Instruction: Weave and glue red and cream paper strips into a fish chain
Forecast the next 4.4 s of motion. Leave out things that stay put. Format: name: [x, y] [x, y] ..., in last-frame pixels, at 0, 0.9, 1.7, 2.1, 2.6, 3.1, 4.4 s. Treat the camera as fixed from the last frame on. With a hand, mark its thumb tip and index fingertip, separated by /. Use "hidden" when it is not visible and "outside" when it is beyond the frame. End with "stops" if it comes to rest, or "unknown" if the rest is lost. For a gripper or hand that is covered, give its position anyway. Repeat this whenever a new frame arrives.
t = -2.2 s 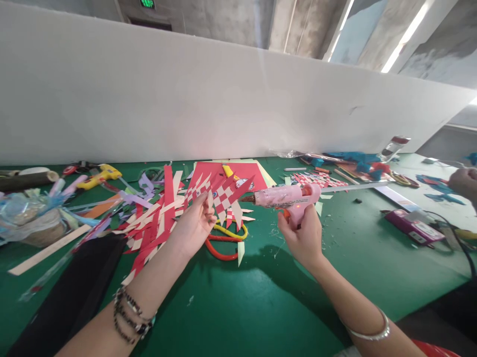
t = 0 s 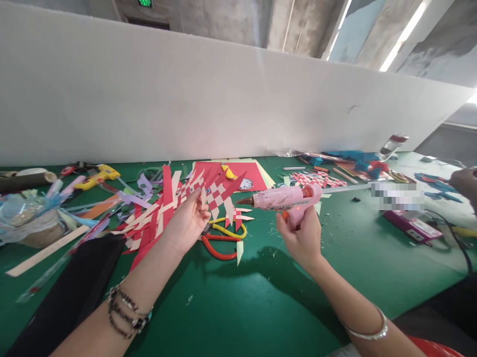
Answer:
right hand: [280, 214]/[290, 211] [280, 214]/[290, 205] [282, 214]/[291, 208] [281, 214]/[290, 205] [283, 212]/[292, 204] [281, 213]/[292, 201] [279, 213]/[286, 211]

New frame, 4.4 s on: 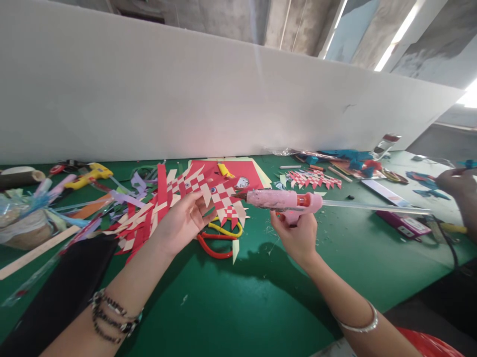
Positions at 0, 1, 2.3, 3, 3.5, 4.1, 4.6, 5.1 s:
pink hot glue gun: [283, 200] [290, 203] [286, 211] [286, 211] [287, 211] [288, 209] stops
red and cream woven fish chain: [198, 185] hidden [189, 182] [188, 180] [186, 179] [186, 178] [184, 178] [182, 177]
right hand: [274, 211]/[281, 209] [276, 211]/[290, 225] [281, 216]/[286, 219] [283, 217]/[286, 220] [284, 216]/[288, 221] stops

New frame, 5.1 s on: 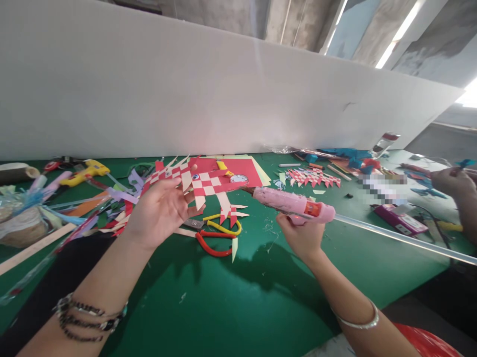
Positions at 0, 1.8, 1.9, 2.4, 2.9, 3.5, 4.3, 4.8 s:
pink hot glue gun: [291, 203] [278, 190] [282, 204] stops
red and cream woven fish chain: [179, 174] outside outside [99, 156] [144, 183] [152, 224] [152, 229] [151, 230]
small woven paper fish: [232, 211] [232, 211] [232, 211] [222, 207] [245, 200] [245, 220] [226, 230] [224, 231]
left hand: [181, 181]/[186, 179] [27, 141]/[8, 127] [17, 139]/outside [116, 166]/[101, 173] [159, 191]/[155, 195] [167, 234]/[164, 234] [172, 232]/[171, 234] [173, 233]/[172, 234]
right hand: [286, 211]/[290, 218] [272, 201]/[269, 200] [250, 208]/[252, 209] [221, 214]/[228, 212] [243, 205]/[246, 206] [243, 209]/[242, 209] [227, 227]/[230, 233] [227, 229]/[229, 233]

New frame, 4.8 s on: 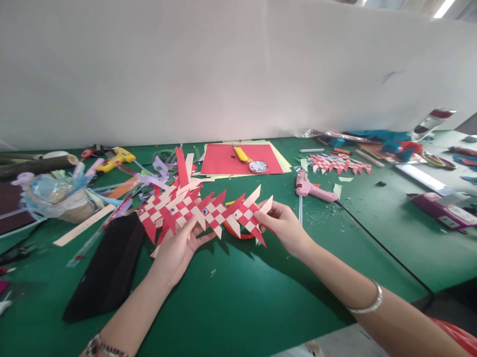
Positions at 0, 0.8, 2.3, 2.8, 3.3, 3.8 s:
red and cream woven fish chain: [183, 210] [183, 209] hidden [175, 219] stops
right hand: [254, 212]/[255, 216] [253, 212]/[257, 215] [250, 217]/[249, 225] [250, 219]/[248, 225] [250, 219]/[248, 223] [249, 217]/[249, 221]

